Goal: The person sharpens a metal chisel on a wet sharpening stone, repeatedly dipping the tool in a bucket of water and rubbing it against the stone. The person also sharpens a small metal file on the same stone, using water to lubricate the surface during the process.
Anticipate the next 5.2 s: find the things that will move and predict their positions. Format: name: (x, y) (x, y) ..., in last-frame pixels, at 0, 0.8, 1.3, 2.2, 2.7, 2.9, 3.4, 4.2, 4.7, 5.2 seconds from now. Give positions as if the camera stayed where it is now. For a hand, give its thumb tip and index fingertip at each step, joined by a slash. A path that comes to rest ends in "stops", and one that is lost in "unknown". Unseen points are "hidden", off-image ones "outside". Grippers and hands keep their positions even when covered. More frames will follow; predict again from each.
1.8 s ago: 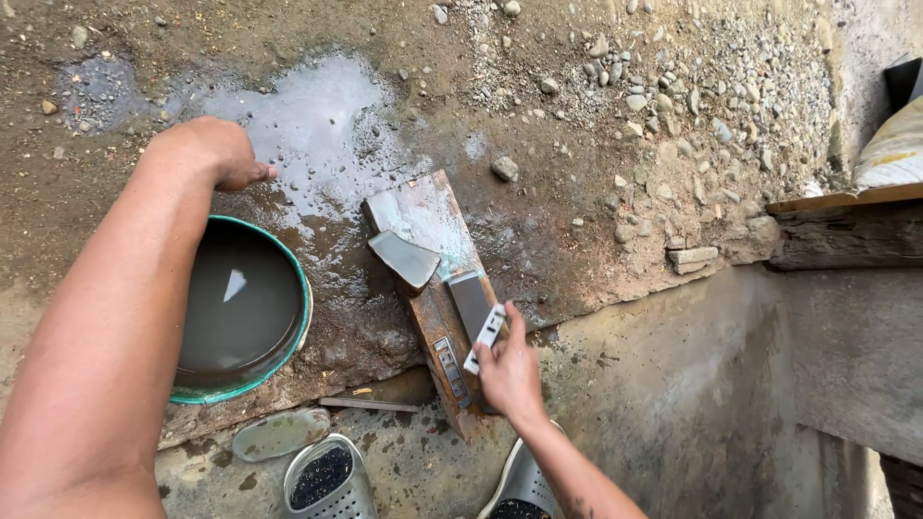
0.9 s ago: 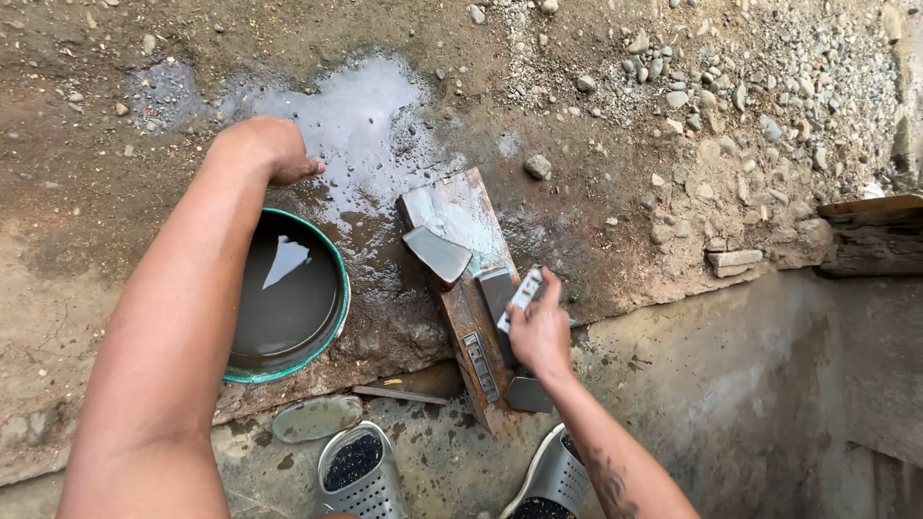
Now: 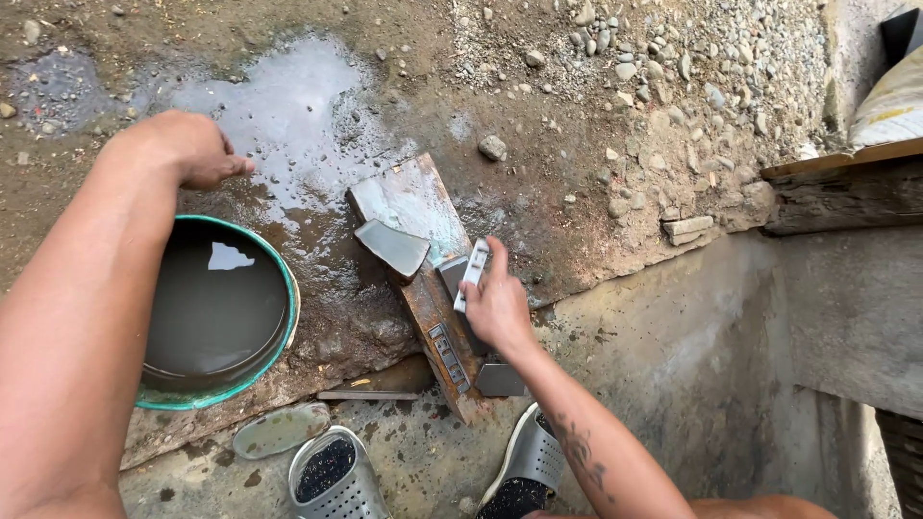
slotted metal blade: (472, 275) (470, 312) (475, 344) (472, 285) (476, 282) (481, 317) (461, 281) (466, 281) (473, 329) (478, 329)
right hand: (471, 297)/(498, 251) (466, 321)/(491, 273) (470, 341)/(494, 293) (469, 298)/(499, 259) (474, 301)/(505, 263) (476, 315)/(503, 276) (461, 296)/(487, 250) (464, 295)/(486, 250) (469, 327)/(495, 281) (474, 326)/(499, 285)

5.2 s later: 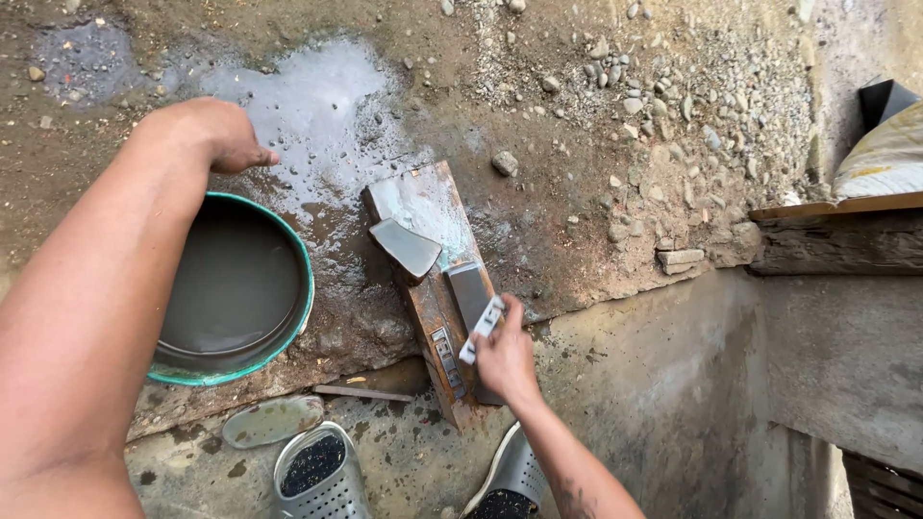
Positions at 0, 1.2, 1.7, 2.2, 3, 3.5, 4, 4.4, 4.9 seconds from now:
slotted metal blade: (482, 329) (485, 340) (474, 310) (473, 274) (477, 288) (474, 347) (471, 323) (481, 325) (482, 318)
left hand: (276, 163)/(231, 154) (280, 163)/(236, 152) (281, 155)/(239, 149) (281, 156)/(238, 148) (284, 160)/(255, 156) (277, 162)/(250, 155) (279, 159)/(254, 154) (278, 164)/(251, 158) (275, 163)/(248, 159)
right hand: (478, 325)/(506, 287) (482, 337)/(508, 291) (478, 324)/(496, 276) (471, 292)/(491, 246) (475, 303)/(505, 263) (471, 347)/(499, 302) (471, 331)/(494, 287) (477, 319)/(505, 277) (479, 313)/(509, 271)

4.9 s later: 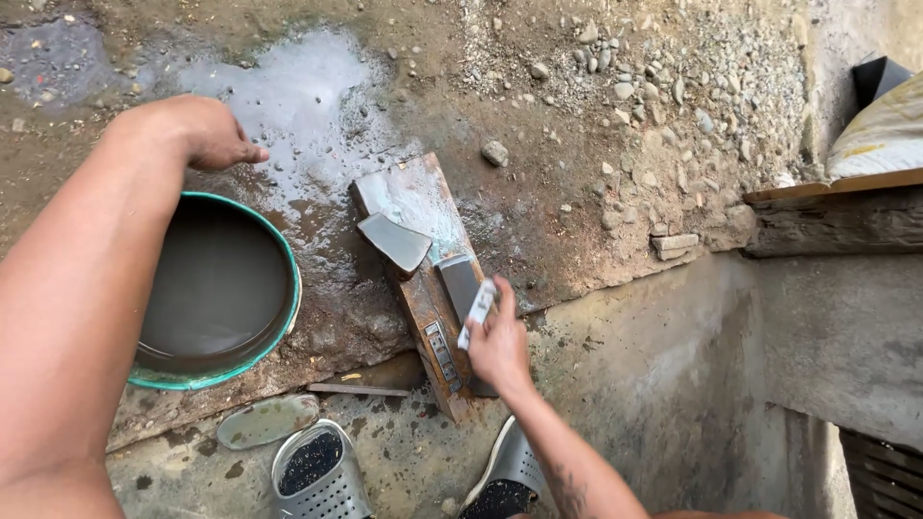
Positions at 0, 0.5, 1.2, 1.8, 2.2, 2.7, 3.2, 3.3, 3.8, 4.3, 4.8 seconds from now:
slotted metal blade: (476, 313) (560, 285) (590, 367) (583, 405) (567, 411) (571, 416) (572, 426) (570, 426) (565, 422) (532, 400) (534, 401)
long rectangular whetstone: (461, 293) (509, 321) (463, 252) stops
left hand: (259, 162)/(231, 159) (479, 331)/(481, 255) (558, 376)/(558, 265) (601, 470)/(616, 340) (590, 482)/(617, 362) (586, 490)/(625, 380) (585, 497)/(622, 381) (585, 497)/(618, 378) (581, 500)/(606, 372) (571, 486)/(578, 343) (556, 426)/(556, 335)
right hand: (473, 308)/(502, 264) (567, 287)/(554, 284) (603, 362)/(577, 358) (591, 428)/(548, 410) (561, 435)/(537, 419) (557, 428)/(540, 430) (561, 430)/(535, 432) (560, 426)/(532, 430) (556, 468)/(531, 431) (544, 413)/(529, 418) (547, 411)/(530, 422)

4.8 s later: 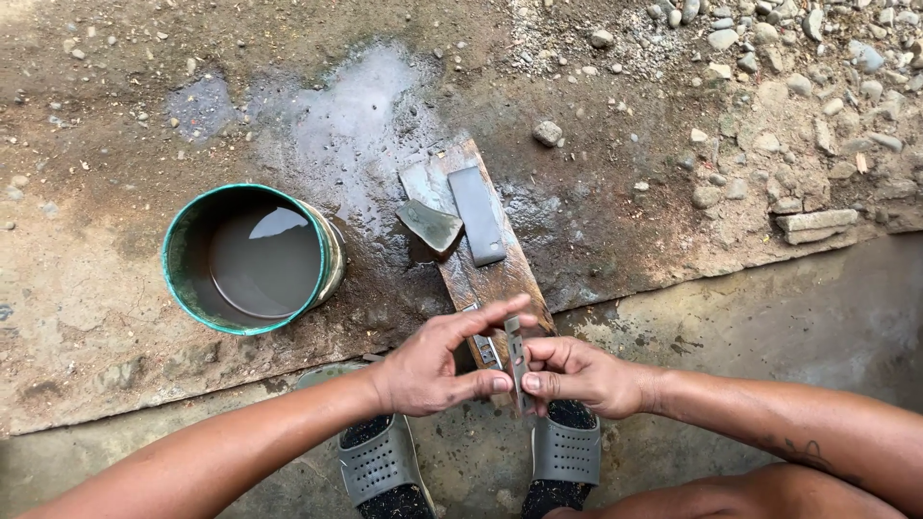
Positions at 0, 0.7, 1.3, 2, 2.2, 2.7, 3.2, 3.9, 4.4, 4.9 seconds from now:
slotted metal blade: (518, 368) (487, 267) (461, 183) (503, 293) (501, 248) (500, 251) (495, 281) (495, 279) (484, 221) (491, 243)
left hand: (508, 384)/(524, 293) (127, 271)/(101, 241) (454, 279)/(462, 251) (478, 208)/(475, 165) (425, 132)/(411, 87) (337, 118)/(305, 114) (344, 131)/(310, 135) (348, 132)/(316, 132) (353, 136)/(324, 138) (349, 135)/(319, 139)
right hand: (529, 379)/(514, 390) (251, 266)/(265, 259) (446, 158)/(461, 115) (498, 298)/(529, 256) (495, 263)/(519, 224) (502, 254)/(520, 221) (492, 267)/(512, 227) (493, 262)/(518, 231) (486, 229)/(505, 195) (491, 251)/(505, 212)

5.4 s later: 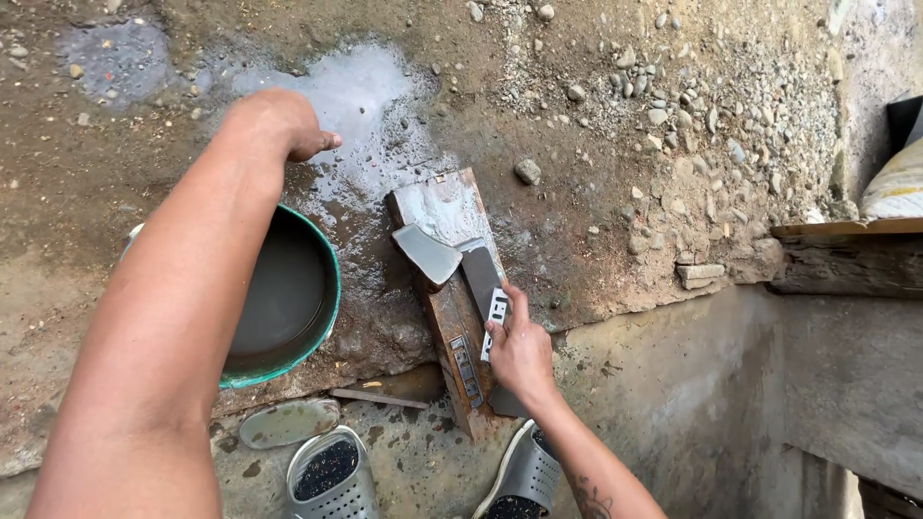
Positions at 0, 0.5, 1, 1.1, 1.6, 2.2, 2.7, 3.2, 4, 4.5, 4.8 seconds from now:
slotted metal blade: (493, 324) (486, 271) (487, 261) (494, 314) (494, 318) (486, 267) (495, 319) (495, 294) (496, 276) (491, 239) (495, 263)
right hand: (490, 311)/(509, 274) (488, 279)/(504, 243) (487, 270)/(508, 236) (492, 302)/(512, 268) (493, 308)/(513, 276) (489, 278)/(515, 249) (493, 302)/(515, 269) (492, 286)/(514, 253) (491, 287)/(530, 249) (485, 259)/(517, 225) (492, 284)/(521, 250)

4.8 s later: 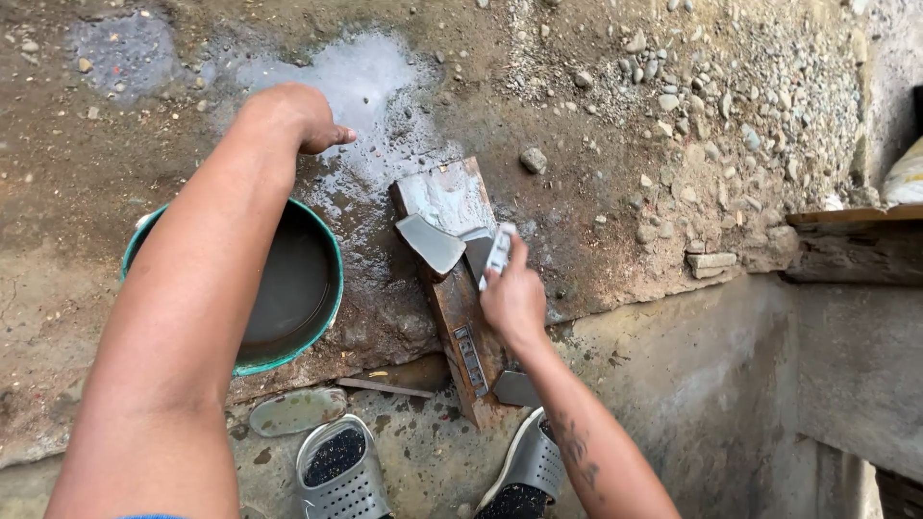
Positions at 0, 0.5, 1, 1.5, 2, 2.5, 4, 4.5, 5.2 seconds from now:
slotted metal blade: (496, 255) (491, 254) (493, 312) (489, 252) (497, 266) (503, 302) (609, 329) (592, 312) (598, 319)
small flat dark sharpening stone: (515, 388) (515, 388) (515, 388) (515, 388) (515, 388) (515, 388) (515, 388) (515, 388) (286, 293)
left hand: (353, 140)/(308, 136) (352, 137)/(305, 134) (344, 141)/(300, 134) (350, 143)/(304, 136) (345, 142)/(298, 136) (347, 139)/(299, 136) (261, 292)/(229, 287) (529, 375)/(511, 346) (341, 346)/(308, 286)
right hand: (493, 277)/(522, 242) (490, 279)/(517, 239) (491, 317)/(515, 266) (489, 280)/(512, 241) (494, 285)/(522, 249) (496, 306)/(524, 267) (612, 342)/(601, 330) (587, 324)/(579, 326) (586, 317)/(576, 329)

